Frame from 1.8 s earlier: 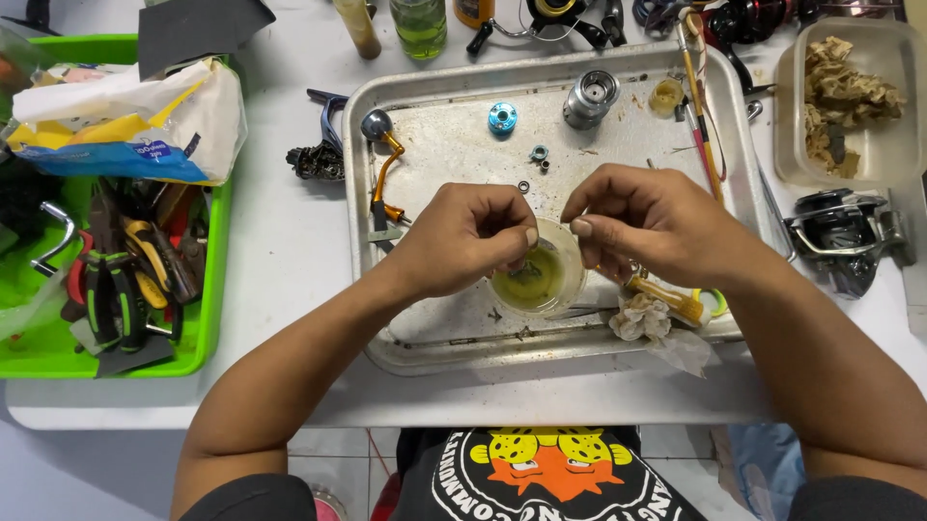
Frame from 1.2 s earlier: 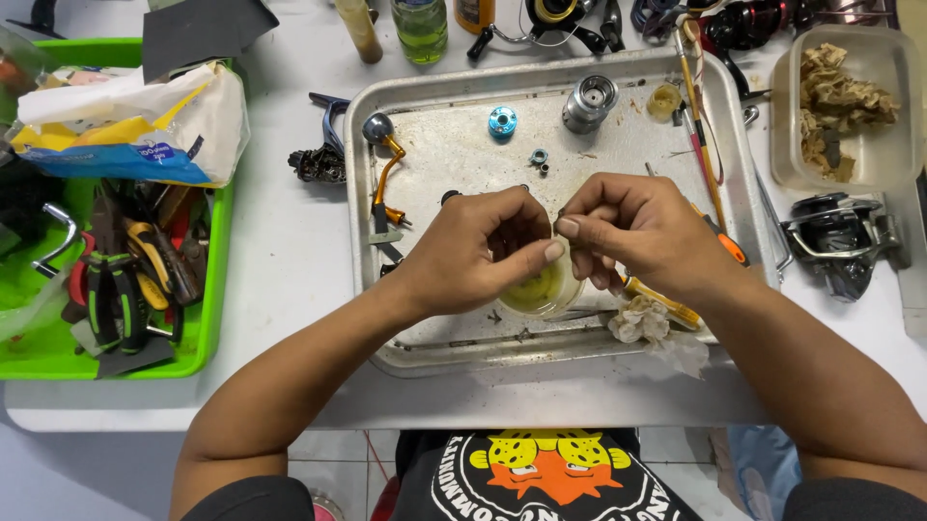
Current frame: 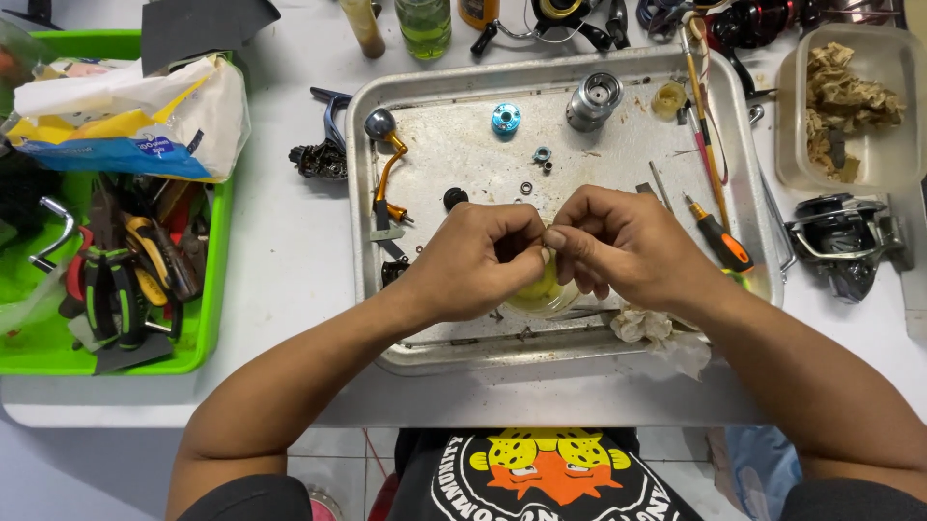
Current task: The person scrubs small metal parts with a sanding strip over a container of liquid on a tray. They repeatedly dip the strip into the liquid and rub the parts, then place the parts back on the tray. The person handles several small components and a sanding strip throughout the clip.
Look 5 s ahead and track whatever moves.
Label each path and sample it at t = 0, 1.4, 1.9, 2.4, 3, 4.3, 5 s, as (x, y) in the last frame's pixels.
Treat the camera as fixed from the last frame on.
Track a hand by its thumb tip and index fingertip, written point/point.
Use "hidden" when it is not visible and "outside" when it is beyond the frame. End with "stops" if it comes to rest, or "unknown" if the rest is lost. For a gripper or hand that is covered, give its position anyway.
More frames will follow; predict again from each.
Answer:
small dark sanding strip: (547, 236) (557, 225) (569, 214) (561, 246) (563, 256) (547, 224) (570, 202)
small thin metal part: hidden (548, 237) (551, 231) (554, 247) (558, 257) (543, 231) (537, 223)
left hand: (544, 252)/(543, 263) (548, 245)/(546, 260) (540, 243)/(539, 259) (546, 247)/(553, 264) (550, 255)/(557, 278) (543, 236)/(555, 252) (520, 229)/(530, 244)
right hand: (549, 238)/(553, 244) (559, 225)/(577, 241) (571, 214)/(579, 235) (565, 250)/(573, 265) (567, 259)/(578, 270) (550, 226)/(553, 220) (573, 200)/(580, 225)

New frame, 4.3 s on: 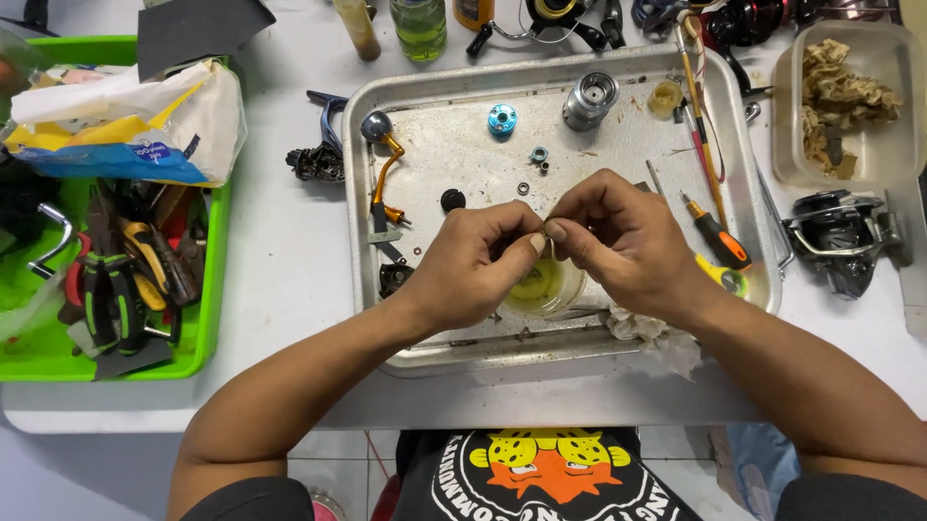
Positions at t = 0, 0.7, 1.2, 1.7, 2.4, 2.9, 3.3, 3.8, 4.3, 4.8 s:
small dark sanding strip: (546, 224) (568, 202) (549, 223) (546, 221) (552, 226) (558, 219) (566, 201) (548, 227) stops
left hand: (541, 237)/(554, 251) (519, 230)/(529, 244) (532, 238)/(545, 250) (533, 238)/(545, 250) (536, 242)/(545, 254) (539, 239)/(551, 249) (528, 235)/(536, 246) (535, 242)/(542, 255) stops
right hand: (548, 226)/(552, 220) (571, 200)/(579, 224) (549, 220)/(567, 241) (551, 223)/(573, 251) (557, 226)/(559, 239) (561, 222)/(574, 239) (572, 209)/(582, 227) (549, 234)/(554, 235) (558, 231)/(558, 226) (556, 232)/(562, 221)

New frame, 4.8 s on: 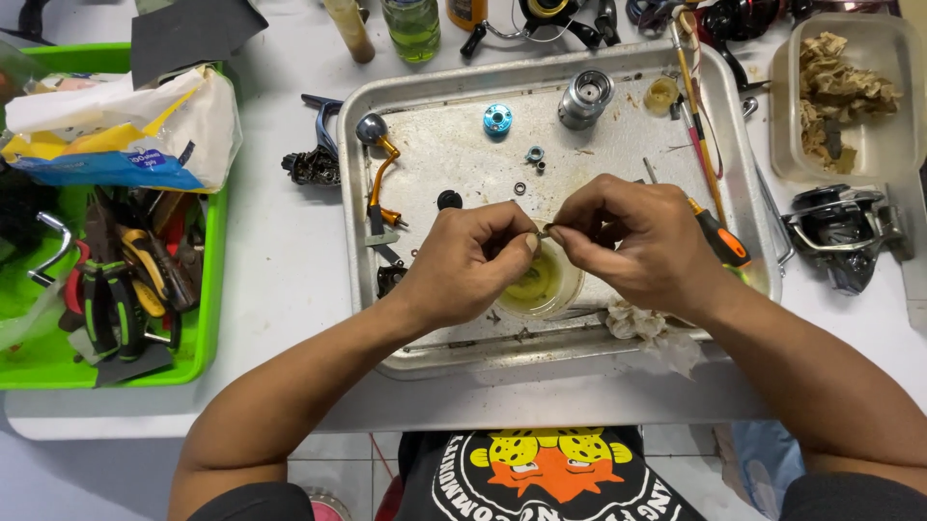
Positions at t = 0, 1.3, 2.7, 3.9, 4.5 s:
right hand: (552, 233)/(559, 221) (555, 232)/(566, 223) (550, 246)/(559, 258) (555, 222)/(562, 227) (553, 221)/(559, 226)

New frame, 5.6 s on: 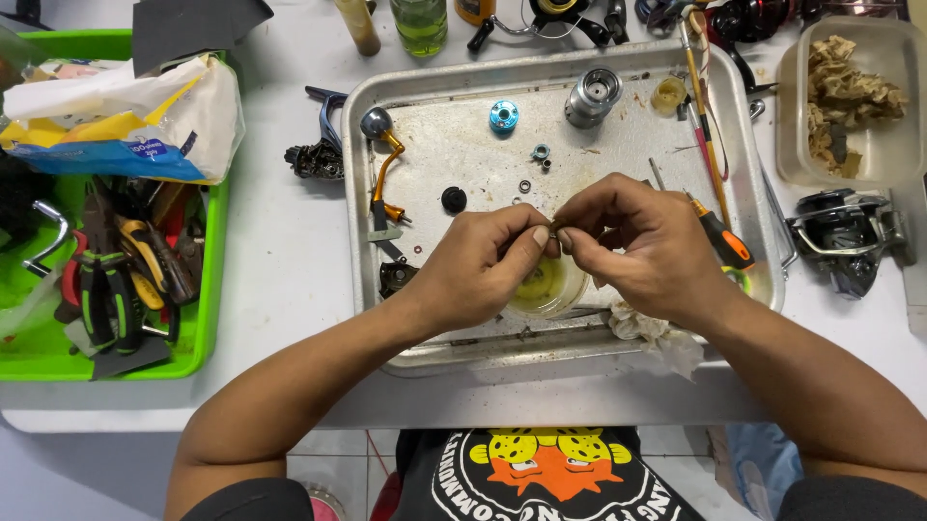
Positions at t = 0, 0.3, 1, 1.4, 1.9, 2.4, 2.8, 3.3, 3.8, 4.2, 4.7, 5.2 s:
right hand: (561, 234)/(560, 219) (563, 238)/(565, 228) (573, 241)/(572, 228) (573, 241)/(575, 229) (566, 248)/(565, 238) (557, 243)/(560, 232) (570, 246)/(572, 238) (565, 246)/(570, 237) (564, 246)/(569, 238) (566, 245)/(571, 239) (563, 241)/(568, 230) (560, 248)/(563, 237)

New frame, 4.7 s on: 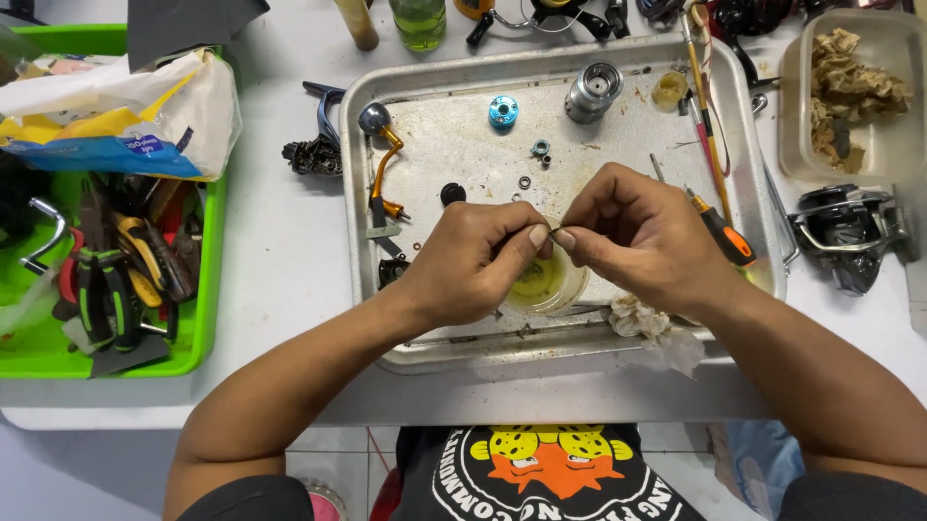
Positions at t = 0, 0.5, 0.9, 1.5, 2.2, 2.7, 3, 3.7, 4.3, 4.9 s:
left hand: (542, 223)/(555, 249) (544, 229)/(559, 254) (538, 228)/(557, 253) (545, 231)/(561, 255) (537, 228)/(558, 256) (538, 231)/(556, 266) stops

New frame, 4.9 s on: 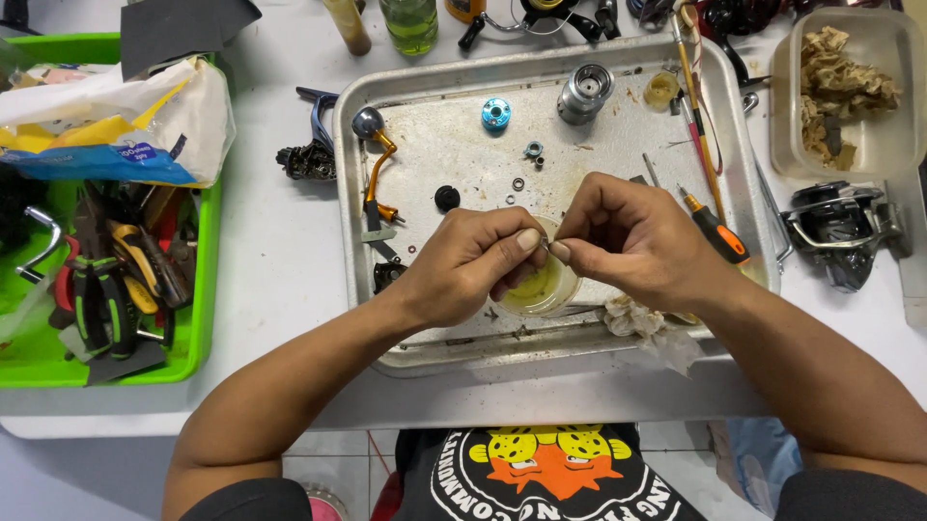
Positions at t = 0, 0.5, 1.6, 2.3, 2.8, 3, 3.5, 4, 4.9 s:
small dark sanding strip: (550, 245) (552, 239) (550, 232) (562, 217) (547, 231) (564, 216) (570, 218) (569, 218) (557, 234)
left hand: (531, 231)/(544, 268) (534, 230)/(546, 261) (533, 224)/(548, 255) (527, 221)/(540, 248) (524, 220)/(544, 245) (517, 211)/(541, 230) (534, 255)/(560, 235) (528, 234)/(539, 244) (538, 234)/(550, 253)
right hand: (553, 253)/(559, 245) (551, 246)/(557, 237) (551, 240)/(553, 232) (568, 219)/(571, 208) (553, 239)/(557, 227) (573, 219)/(573, 208) (559, 242)/(568, 248) (586, 217)/(598, 201) (560, 240)/(561, 256)

